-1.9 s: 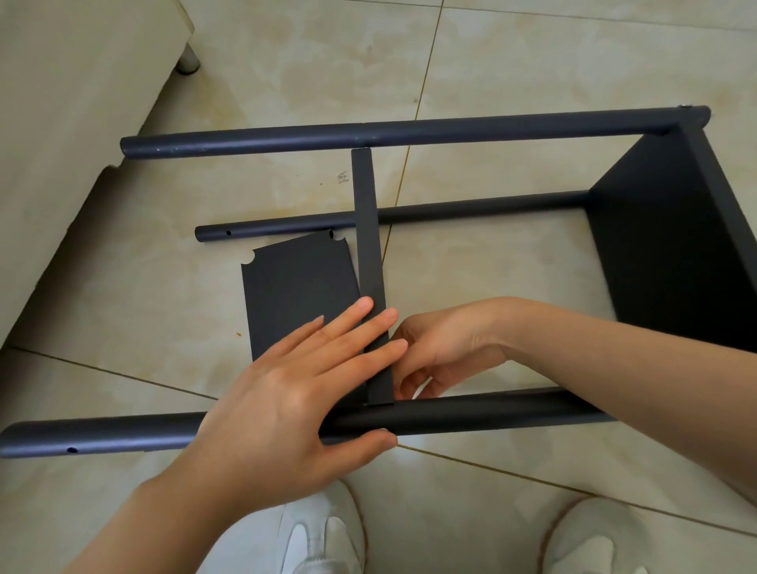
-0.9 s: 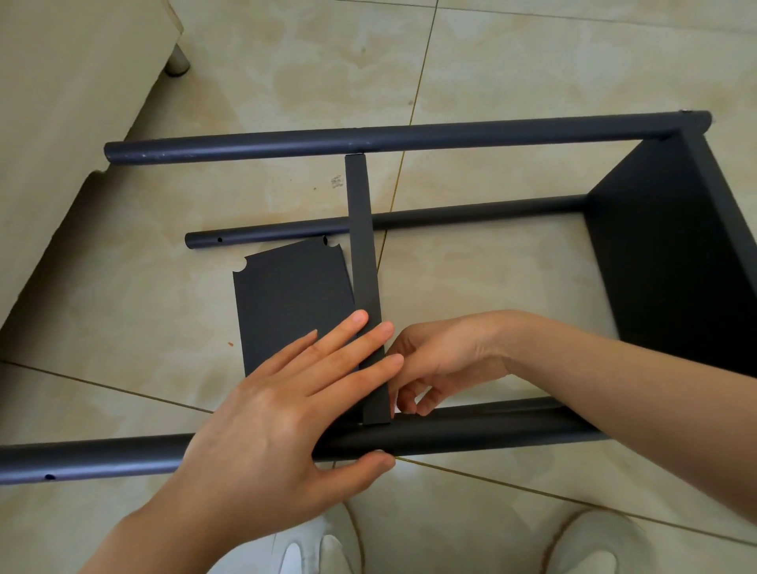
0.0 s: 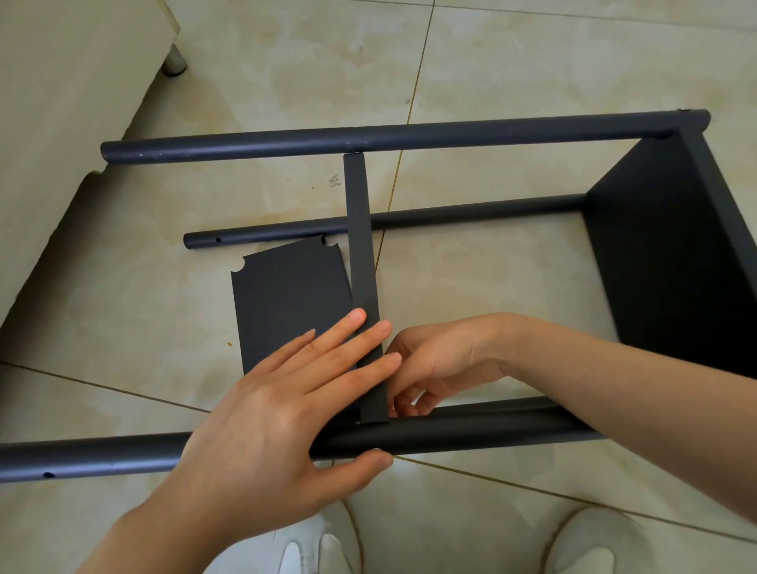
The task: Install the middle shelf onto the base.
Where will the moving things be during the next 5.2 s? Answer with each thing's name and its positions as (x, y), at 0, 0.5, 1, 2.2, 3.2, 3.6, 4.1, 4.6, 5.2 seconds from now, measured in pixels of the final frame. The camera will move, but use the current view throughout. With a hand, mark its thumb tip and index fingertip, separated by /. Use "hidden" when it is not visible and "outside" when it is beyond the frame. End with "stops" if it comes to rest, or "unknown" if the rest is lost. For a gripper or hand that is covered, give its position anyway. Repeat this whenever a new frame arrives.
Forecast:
black shelf rack with four poles: (363, 284) (364, 284) (365, 284) (366, 286) (366, 301) (367, 317) (360, 339) (351, 324) hidden
left hand: (390, 453)/(399, 355) (391, 450)/(400, 354) (392, 449)/(399, 355) (393, 450)/(399, 356) (391, 459)/(395, 360) (308, 431)/(320, 419) (236, 434)/(256, 422) (179, 391)/(190, 365) unknown
right hand: (379, 405)/(375, 421) (380, 405)/(377, 424) (381, 405)/(374, 417) (388, 412)/(381, 415) (412, 395)/(395, 400) (431, 438)/(422, 411) (461, 458)/(444, 424) (498, 414)/(473, 385) outside/(747, 247)

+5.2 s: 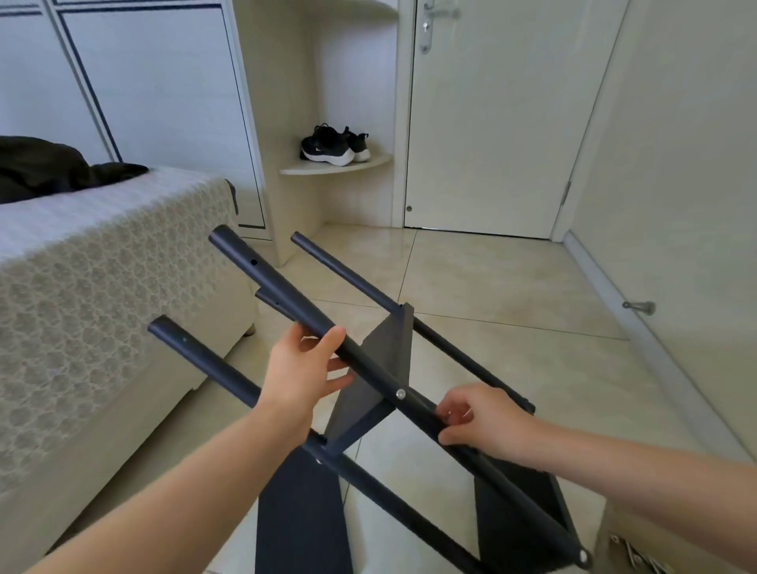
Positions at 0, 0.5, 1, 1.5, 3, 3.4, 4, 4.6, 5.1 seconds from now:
black shelf rack with four poles: (376, 376) (459, 349) (511, 413) (497, 404) (497, 408) (487, 400) (479, 397) (468, 392) (463, 388)
left hand: (339, 326)/(335, 321) (435, 306)/(426, 281) (420, 396)/(432, 364) (395, 371)/(406, 333) (413, 424)/(399, 448) (531, 473)/(551, 424) (520, 462)/(594, 422) (513, 446)/(567, 389) (520, 447)/(553, 381)
right hand: (434, 431)/(430, 413) (473, 429)/(476, 418) (623, 359)/(647, 342) (656, 364)/(657, 341) (638, 415)/(642, 382) (637, 414)/(638, 387) (631, 422)/(637, 394) (625, 428)/(626, 393) (601, 407)/(600, 368)

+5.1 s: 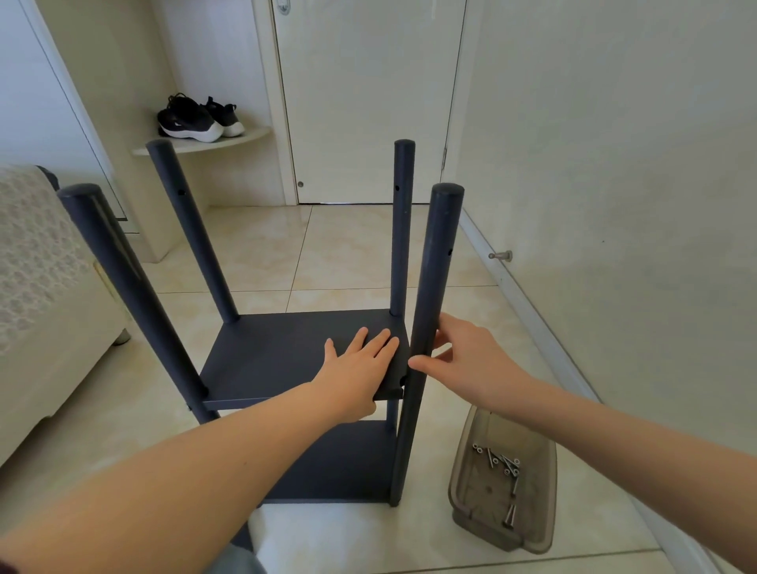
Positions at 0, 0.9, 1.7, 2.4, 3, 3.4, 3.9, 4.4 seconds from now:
silver bolt: hidden hidden hidden hidden hidden hidden (435, 396) (425, 421)
left hand: (369, 398)/(394, 334) (418, 399)/(400, 342) (412, 399)/(396, 366) (407, 411)/(393, 390) (408, 410)/(395, 391) (409, 409)/(396, 385) (386, 425)/(387, 384) (374, 403)/(375, 409)
right hand: (406, 350)/(410, 317) (394, 350)/(411, 325) (491, 420)/(486, 410) (506, 502)/(497, 496) (501, 504)/(494, 501) (476, 474)/(479, 470) (447, 407)/(444, 394) (425, 444)/(434, 438)

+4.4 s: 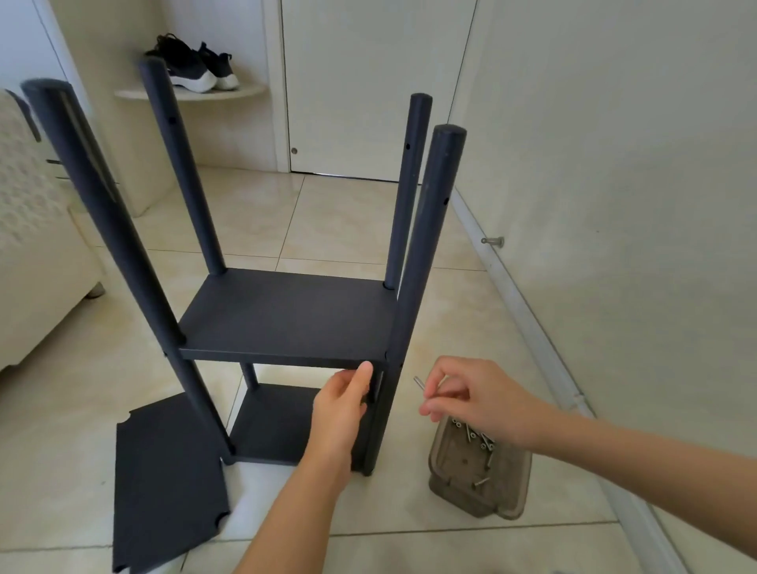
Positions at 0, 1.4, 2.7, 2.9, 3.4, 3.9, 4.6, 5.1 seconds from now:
silver bolt: (421, 383) (416, 375) (392, 360) (391, 360) hidden hidden hidden hidden
left hand: (369, 365)/(369, 371) (381, 361)/(389, 359) (383, 362)/(393, 360) (382, 361)/(393, 360) (382, 360)/(390, 357) (380, 359)/(379, 351) (379, 387)/(378, 348) (402, 371)/(384, 345)
right hand: (419, 405)/(430, 400) (428, 384)/(431, 386) (402, 373)/(405, 343) (398, 369)/(399, 335) (396, 372)/(397, 343) (389, 363)/(381, 320) (394, 368)/(378, 333) (398, 361)/(388, 335)

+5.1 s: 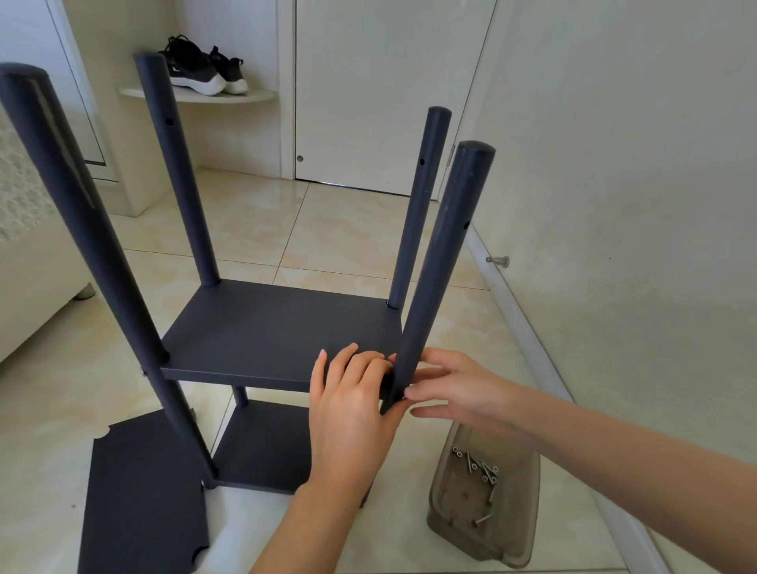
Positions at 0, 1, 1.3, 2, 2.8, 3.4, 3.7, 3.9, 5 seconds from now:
black shelf rack with four poles: (286, 335) (280, 334) (283, 335) (309, 340) (319, 339) (312, 341) (301, 340) (299, 338) (278, 321)
left hand: (408, 403)/(390, 373) (398, 397)/(370, 358) (397, 396)/(370, 358) (396, 393)/(369, 365) (395, 393)/(366, 372) (400, 395)/(369, 368) (405, 398)/(373, 365) (412, 396)/(377, 359) (407, 355)/(378, 316)
right hand: (404, 392)/(394, 362) (396, 380)/(383, 375) (442, 389)/(439, 389) (469, 459)/(467, 464) (462, 465)/(456, 464) (472, 491)/(467, 485) (456, 477)/(456, 475) (435, 463)/(432, 457) (394, 362)/(383, 366)

